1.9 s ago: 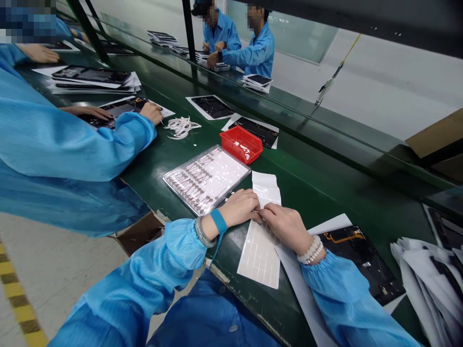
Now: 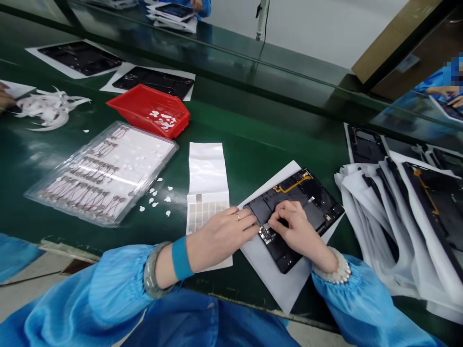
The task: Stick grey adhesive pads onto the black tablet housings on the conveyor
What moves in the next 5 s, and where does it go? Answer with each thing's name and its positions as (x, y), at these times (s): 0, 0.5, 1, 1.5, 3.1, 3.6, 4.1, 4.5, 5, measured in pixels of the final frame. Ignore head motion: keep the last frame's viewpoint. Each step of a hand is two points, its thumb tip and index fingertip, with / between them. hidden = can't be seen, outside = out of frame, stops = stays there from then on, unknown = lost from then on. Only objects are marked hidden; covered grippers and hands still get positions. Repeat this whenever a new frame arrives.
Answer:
small round component with thin wires: hidden hidden hidden hidden hidden hidden hidden (126, 199) (111, 210)
left hand: (251, 233)/(254, 232) (251, 233)/(255, 231) (256, 240)/(258, 230) (259, 239)/(264, 229) (267, 238)/(268, 227) (125, 187)/(131, 188) (133, 181)/(135, 189) (110, 190)/(120, 194) (120, 228)/(126, 221)
right hand: (270, 220)/(271, 228) (270, 220)/(270, 228) (270, 220)/(270, 229) (272, 218)/(272, 225) (282, 208)/(280, 208) (287, 208)/(289, 204) (267, 212)/(269, 206) (124, 222)/(142, 240) (92, 219)/(119, 226)

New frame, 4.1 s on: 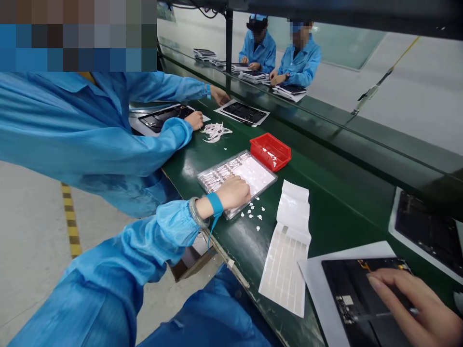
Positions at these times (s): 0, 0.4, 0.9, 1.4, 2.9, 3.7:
black tablet housing on white foam sheet: (376, 307) (376, 307) (376, 307) (376, 307) (371, 303) (367, 300)
small round component with thin wires: hidden (261, 208) (262, 213) (259, 220) outside (437, 321)
left hand: (249, 193)/(244, 198) (259, 198)/(256, 202) (261, 227)/(263, 224) (259, 215)/(261, 214) outside outside
right hand: (369, 284)/(364, 278) (276, 226)/(270, 244) (259, 215)/(259, 225) (258, 217)/(257, 228) outside (449, 327)/(444, 327)

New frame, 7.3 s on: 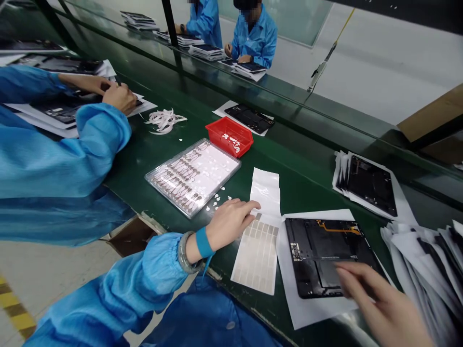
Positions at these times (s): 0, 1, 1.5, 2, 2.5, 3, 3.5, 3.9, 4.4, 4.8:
white backing sheet of grey adhesive pads: (260, 228) (259, 222) (258, 224) (251, 225) stops
small grey adhesive pad: hidden (272, 222) (273, 224) (299, 245) (298, 245) (299, 245) (302, 245) (300, 246) stops
left hand: (252, 215)/(258, 209) (271, 220)/(266, 222) (271, 225)/(266, 220) (288, 253)/(294, 251) (289, 252)/(294, 250) (287, 265)/(298, 247) (292, 263)/(300, 246) (295, 257)/(298, 249) (298, 257)/(299, 247) (297, 256)/(301, 244)
right hand: (323, 270)/(320, 265) (278, 227)/(275, 214) (285, 224)/(281, 228) (305, 242)/(303, 250) (305, 242)/(302, 251) (304, 243)/(302, 252) (322, 243)/(317, 246) stops

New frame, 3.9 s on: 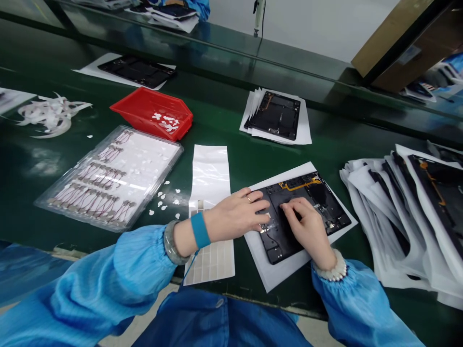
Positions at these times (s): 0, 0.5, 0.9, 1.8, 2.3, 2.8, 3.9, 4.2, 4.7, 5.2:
small round component with thin wires: hidden hidden hidden (119, 206) (143, 240) (143, 225) (163, 217) (170, 212) (245, 240) (331, 227)
left hand: (262, 229)/(264, 220) (264, 228)/(265, 217) (263, 228)/(266, 214) (118, 201)/(115, 206) (138, 245)/(156, 242) (126, 237)/(146, 223) (154, 220)/(165, 222) (108, 200)/(119, 187) (243, 237)/(238, 253) (264, 254)/(271, 247)

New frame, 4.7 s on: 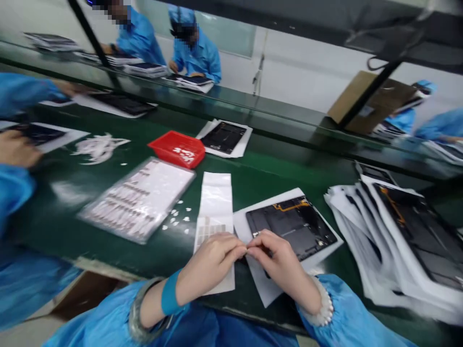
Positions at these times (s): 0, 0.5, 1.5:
small round component with thin wires: (246, 248) (322, 245) (322, 221)
left hand: (245, 244)/(240, 261) (263, 266)/(269, 262) (256, 269)/(268, 266)
right hand: (248, 248)/(247, 253) (324, 242)/(323, 249) (323, 217)/(320, 221)

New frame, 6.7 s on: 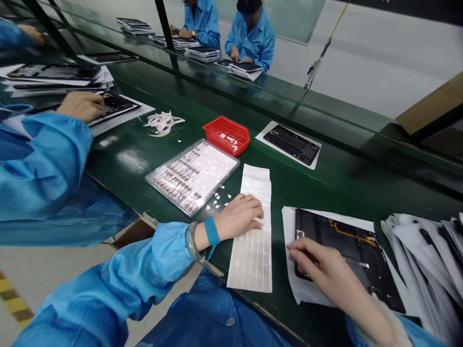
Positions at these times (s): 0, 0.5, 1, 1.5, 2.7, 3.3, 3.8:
small grey adhesive pad: hidden (266, 222) (272, 223) (309, 239) (298, 241) stops
left hand: (262, 228)/(259, 219) (264, 225)/(259, 220) (267, 236)/(264, 219) (306, 240)/(302, 248) (290, 241)/(291, 243) (290, 242)/(292, 243) (287, 242)/(297, 241)
right hand: (291, 252)/(287, 258) (273, 223)/(269, 224) (279, 221)/(277, 226) (315, 236)/(310, 241) (304, 238)/(302, 248) (303, 239)/(303, 248) (310, 237)/(309, 247)

